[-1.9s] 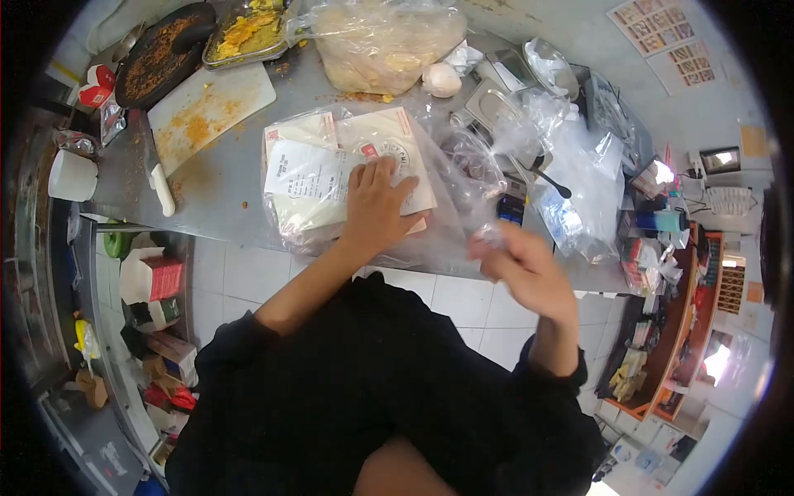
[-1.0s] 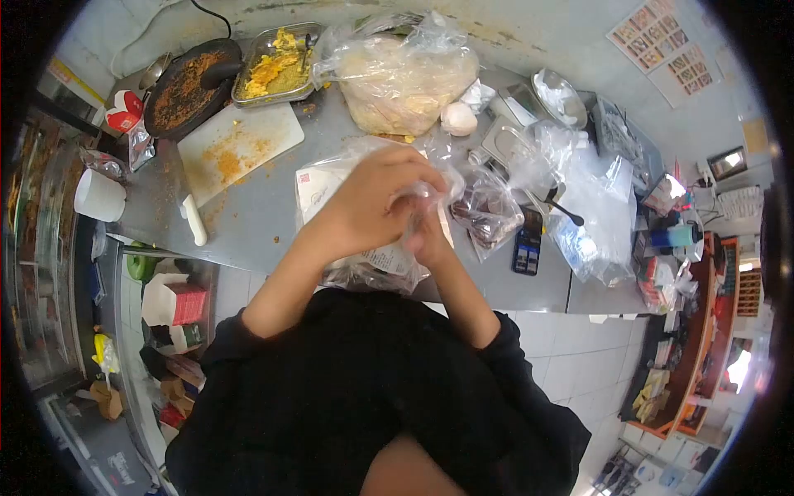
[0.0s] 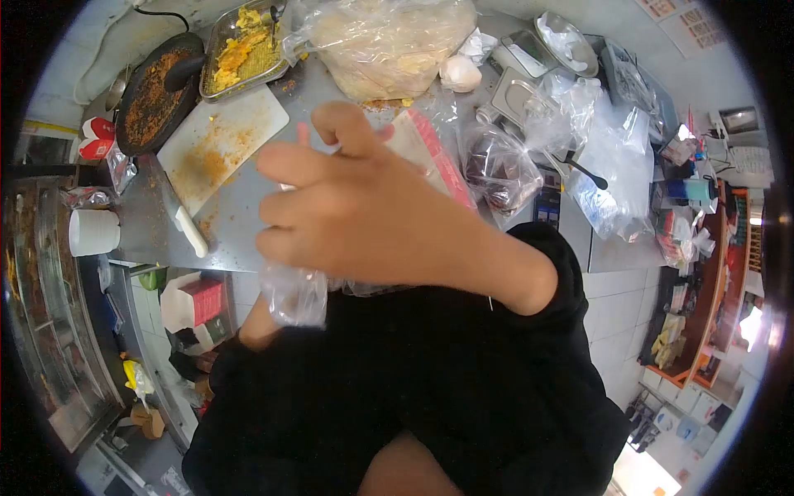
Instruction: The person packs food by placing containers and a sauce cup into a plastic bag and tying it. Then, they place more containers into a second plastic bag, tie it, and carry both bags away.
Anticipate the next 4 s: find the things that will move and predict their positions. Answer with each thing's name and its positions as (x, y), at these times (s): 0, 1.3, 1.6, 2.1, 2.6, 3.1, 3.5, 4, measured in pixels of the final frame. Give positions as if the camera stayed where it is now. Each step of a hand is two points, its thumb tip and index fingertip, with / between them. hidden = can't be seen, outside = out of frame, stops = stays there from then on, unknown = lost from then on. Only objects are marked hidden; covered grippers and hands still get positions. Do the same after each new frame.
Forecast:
clear plastic bag of cream food boxes: (391, 192) (354, 214) (349, 219) (356, 220) (366, 215) (363, 205) (358, 203) (347, 199)
left hand: (394, 230)/(397, 164) (374, 183)/(374, 161) (382, 200)/(362, 168) (401, 207)/(371, 167) (413, 205)/(377, 169) (409, 211)/(400, 171) (389, 205)/(374, 173) (384, 272)/(363, 185)
right hand: (307, 253)/(303, 236) (386, 220)/(371, 198) (386, 229)/(375, 210) (424, 211)/(410, 169) (488, 195)/(489, 175) (374, 237)/(391, 149) (360, 273)/(381, 157) (337, 224)/(333, 172)

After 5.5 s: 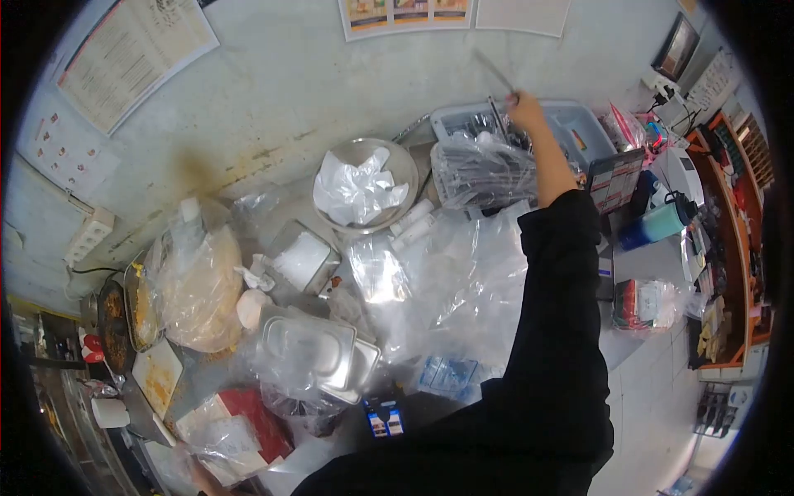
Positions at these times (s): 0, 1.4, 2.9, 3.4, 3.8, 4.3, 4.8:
clear plastic bag of cream food boxes: (233, 434) outside (175, 481) (182, 484) (182, 475) (191, 461) (203, 458)
bunch of wrapped black chopsticks: (495, 73) (160, 486) outside outside hidden hidden hidden
wrapped pair of black chopsticks: hidden (219, 369) (226, 351) stops
left hand: (196, 449)/(189, 448) (150, 491)/(145, 478) (160, 482)/(146, 461) (167, 470)/(157, 460) (206, 486)/(189, 448) (207, 450)/(197, 422) (209, 454)/(189, 428)
right hand: (500, 103)/(506, 98) (158, 489)/(162, 484) (185, 476)/(176, 459) (180, 478)/(170, 453) (170, 474)/(158, 466) outside/(188, 484) (201, 448)/(196, 443)

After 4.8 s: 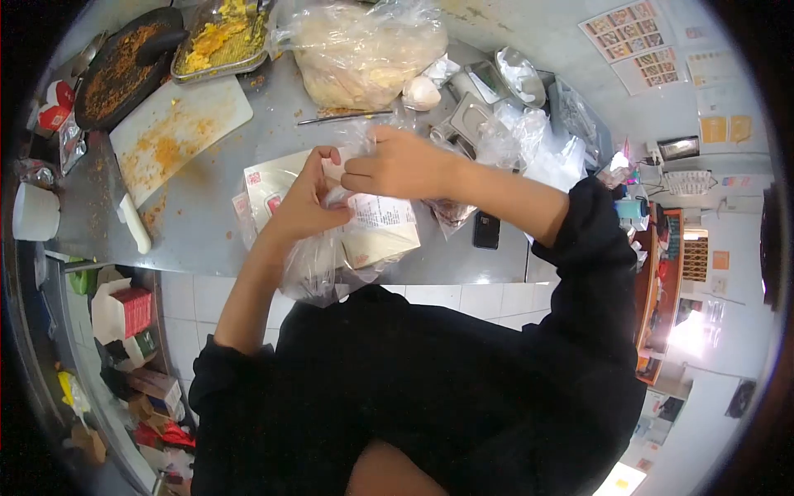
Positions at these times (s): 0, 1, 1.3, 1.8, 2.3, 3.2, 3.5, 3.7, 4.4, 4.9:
clear plastic bag of cream food boxes: (329, 221) (371, 176) (369, 182) (368, 185) (359, 197) (363, 202) (359, 205) (354, 209) (350, 218) (356, 217)
left hand: (351, 211)/(340, 160) (348, 197)/(355, 180) (337, 210)/(350, 194) (333, 214)/(341, 204) (336, 216)/(338, 205) (336, 222)/(338, 210) (334, 218)/(340, 206) (318, 213)/(323, 199) (322, 212)/(317, 201) (329, 211)/(327, 195)
right hand: (366, 190)/(357, 181) (378, 193)/(374, 189) (490, 65)/(479, 50) (483, 80)/(481, 78) (527, 44)/(525, 40) (511, 53)/(508, 51) (360, 205)/(362, 197) (357, 211)/(355, 203) (354, 214)/(342, 210) (354, 231)/(346, 227)

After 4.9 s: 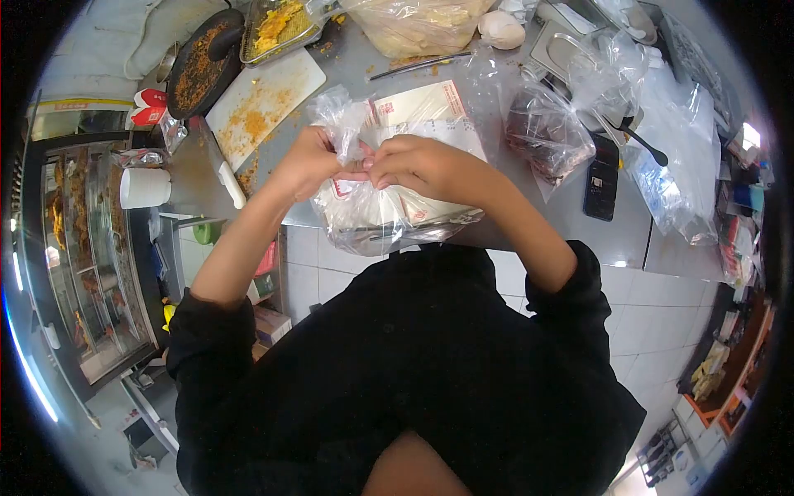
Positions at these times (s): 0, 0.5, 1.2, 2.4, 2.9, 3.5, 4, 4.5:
clear plastic bag of cream food boxes: (397, 167) (391, 170) (394, 168) (396, 164) (398, 164) (400, 157) (421, 141) (408, 148)
left hand: (368, 162)/(369, 147) (368, 162)/(366, 147) (370, 169)/(366, 146) (359, 175)/(361, 158) (359, 182)/(353, 168) (334, 213)/(339, 196) (342, 142)/(337, 124) (321, 120)/(331, 99)
right hand: (388, 182)/(381, 179) (385, 181)/(388, 148) (389, 180)/(395, 147) (380, 175)/(383, 145) (375, 183)/(379, 165) (404, 216)/(402, 158) (607, 68)/(615, 67) (587, 69)/(603, 45)

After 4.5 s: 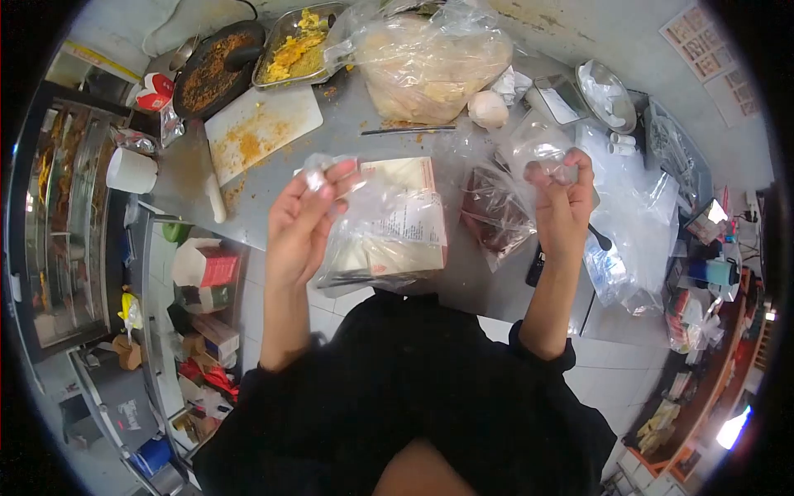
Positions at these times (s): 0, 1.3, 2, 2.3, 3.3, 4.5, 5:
clear plastic bag of cream food boxes: (382, 223) (349, 193) (343, 198) (341, 206) (316, 243) (296, 251) (297, 249)
clear plastic bag with dark sauce cup: (499, 213) (458, 215) (452, 217) (454, 218) (442, 240) (434, 243) (438, 236)
left hand: (320, 186)/(330, 168) (295, 215)/(284, 175) (290, 202)/(282, 181) (289, 199)/(285, 187) (292, 219)/(286, 202) (286, 246)/(288, 228) (280, 237)/(279, 219)
right hand: (543, 175)/(562, 156) (548, 103)/(545, 99) (553, 109)/(551, 108) (559, 106)/(558, 103) (320, 235)/(327, 228) (299, 249)/(287, 241) (301, 252)/(288, 240)

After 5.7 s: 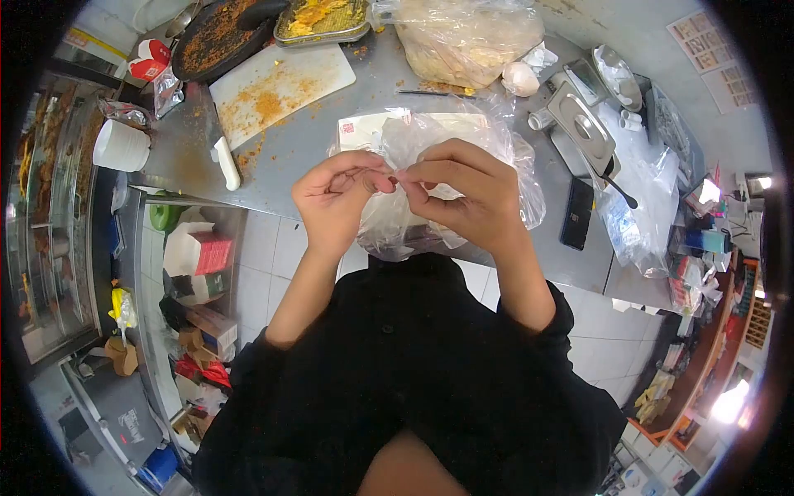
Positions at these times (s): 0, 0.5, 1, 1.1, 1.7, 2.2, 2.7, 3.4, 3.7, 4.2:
clear plastic bag of cream food boxes: (416, 180) (424, 180) (430, 179) (429, 175) (436, 167) (460, 177) (451, 179) (533, 385) (625, 420) (700, 411)
clear plastic bag with dark sauce cup: (525, 186) (529, 187) (535, 186) (535, 187) (536, 187) (550, 194) (503, 202) (544, 338) (635, 388) (695, 408)
tied plastic bag with red and green box: (695, 285) (695, 285) (695, 285) (695, 285) (695, 285) (695, 285) (695, 285) (687, 287) (685, 287) (690, 382)
thin white zip tie: (392, 176) (398, 182) (380, 183) (376, 183) hidden hidden hidden hidden hidden (702, 435)
left hand: (376, 173)/(374, 157) (382, 176)/(383, 160) (372, 186)/(366, 162) (369, 190)/(362, 172) (345, 237)/(347, 231) (476, 153)/(451, 120) (387, 137)/(382, 118) (556, 490)/(570, 479) (647, 473)/(645, 482) (711, 429)/(714, 428)
right hand: (413, 191)/(411, 174) (414, 194)/(414, 178) (400, 198)/(396, 183) (397, 204)/(393, 187) (417, 218)/(412, 196) (512, 266)/(537, 225) (653, 320)/(656, 325) (697, 283)/(697, 284) (701, 288)/(701, 285) (710, 375)/(707, 370)

